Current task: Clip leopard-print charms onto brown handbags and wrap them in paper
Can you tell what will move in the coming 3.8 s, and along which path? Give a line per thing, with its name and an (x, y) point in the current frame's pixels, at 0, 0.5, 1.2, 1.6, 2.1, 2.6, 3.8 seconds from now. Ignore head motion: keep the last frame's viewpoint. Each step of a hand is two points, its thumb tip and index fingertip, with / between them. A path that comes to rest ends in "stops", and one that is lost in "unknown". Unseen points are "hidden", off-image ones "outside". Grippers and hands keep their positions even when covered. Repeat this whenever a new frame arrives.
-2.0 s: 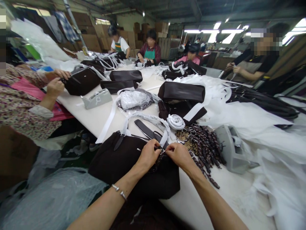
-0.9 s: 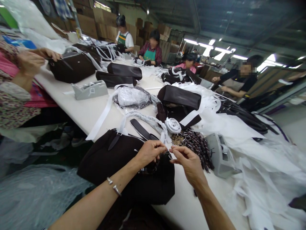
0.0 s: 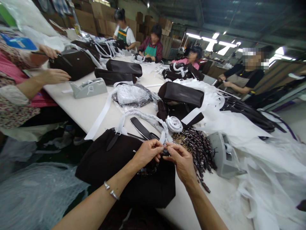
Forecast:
leopard-print charm: (152, 169) (151, 168) (152, 168) (153, 167) (152, 170) (157, 163) (150, 176)
left hand: (166, 148)/(163, 149) (165, 148)/(162, 150) (164, 149)/(163, 152) (161, 150)/(162, 153) (146, 152)/(148, 152) (155, 165)/(155, 160) (162, 164)/(156, 166)
right hand: (170, 149)/(169, 149) (169, 147)/(170, 147) (165, 149)/(165, 149) (163, 150)/(162, 151) (169, 160)/(167, 158) (166, 169)/(162, 166) (164, 164)/(163, 161)

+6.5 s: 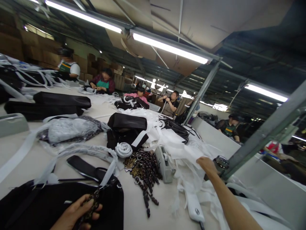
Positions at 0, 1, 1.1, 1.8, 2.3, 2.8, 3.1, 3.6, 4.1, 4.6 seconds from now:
leopard-print charm: (90, 210) (79, 229) (81, 215) (77, 206) (87, 215) (75, 229) (88, 220) outside outside outside
white wrapping paper sheet: (194, 155) (191, 166) (174, 197) outside outside outside outside outside outside outside
left hand: (100, 197)/(95, 198) (99, 200)/(94, 205) (95, 199)/(92, 203) (97, 191)/(100, 185) (95, 208)/(88, 187) (76, 203)/(68, 201) (84, 217)/(89, 212) outside/(92, 221) outside (92, 205)/(87, 211)
right hand: (199, 161)/(198, 162) (199, 158)/(196, 153) (178, 193)/(173, 188) (97, 197)/(93, 197) (95, 198)/(97, 199) (93, 197)/(95, 196) (91, 201)/(96, 199) (90, 204)/(96, 202) (93, 202)/(98, 198) (94, 200)/(98, 196)

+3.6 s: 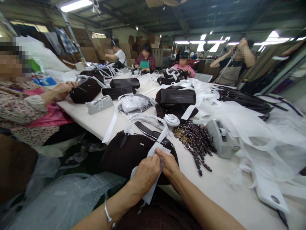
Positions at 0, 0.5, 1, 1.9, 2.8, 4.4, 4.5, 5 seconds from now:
leopard-print charm: (150, 165) (143, 173) (143, 171) (144, 168) hidden (145, 171) stops
left hand: (152, 165)/(157, 160) (141, 186)/(144, 185) (156, 150)/(153, 153) (156, 151)/(152, 151) (157, 152)/(153, 152) (158, 149)/(154, 153) (157, 149)/(154, 152) (155, 150)/(152, 152)
right hand: (155, 149)/(158, 150) (156, 149)/(159, 148) (157, 149)/(158, 147) (158, 153)/(152, 156) (157, 152)/(154, 146) (239, 153)/(241, 160) (237, 155)/(238, 161) (153, 143)/(156, 138)

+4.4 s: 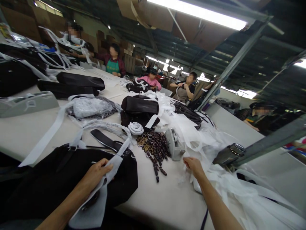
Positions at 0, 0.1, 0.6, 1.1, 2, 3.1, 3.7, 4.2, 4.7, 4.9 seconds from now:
white wrapping paper sheet: (99, 193) (95, 196) (94, 197) (99, 197) (100, 197) (100, 193) (103, 197) (98, 195) (104, 197) (100, 199)
left hand: (115, 164)/(110, 169) (115, 164)/(110, 169) (112, 165)/(109, 168) (109, 166)/(108, 169) (107, 167)/(112, 164) (108, 164)/(112, 161) (110, 168)/(111, 157) (110, 165)/(113, 156) (113, 170)/(106, 151) (112, 168)/(106, 154)
right hand: (184, 156)/(185, 161) (183, 158)/(184, 163) (108, 159)/(114, 151) (110, 160)/(114, 158) (108, 161)/(115, 158) (111, 159)/(114, 169) (109, 157)/(110, 162) (112, 161)/(110, 165) (115, 157)/(110, 163) (112, 168)/(111, 170)

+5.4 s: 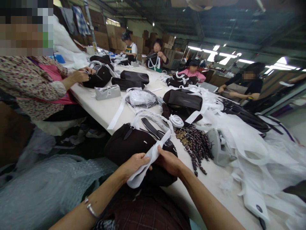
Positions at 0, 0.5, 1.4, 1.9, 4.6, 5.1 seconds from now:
left hand: (152, 157)/(150, 162) (146, 163)/(149, 162) (146, 164)/(141, 168) (145, 167)/(144, 163) (148, 164)/(146, 162) (147, 165)/(147, 164)
right hand: (158, 146)/(153, 155) (154, 144)/(155, 155) (156, 144)/(155, 150) (157, 143)/(156, 150) (234, 160)/(234, 162) (156, 157)/(157, 147)

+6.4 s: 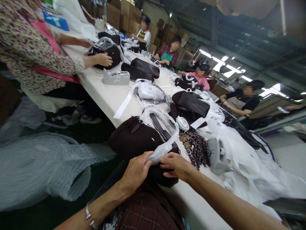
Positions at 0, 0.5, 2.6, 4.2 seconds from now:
dark brown handbag: (142, 148) (142, 148) (149, 74) hidden
white wrapping paper sheet: (158, 155) (155, 162) (158, 88) hidden
left hand: (150, 160)/(155, 152) (157, 161)/(156, 154) (104, 79)/(97, 67) unknown
right hand: (160, 159)/(166, 159) (157, 156)/(156, 157) (188, 71)/(185, 74) (190, 101)/(192, 99)

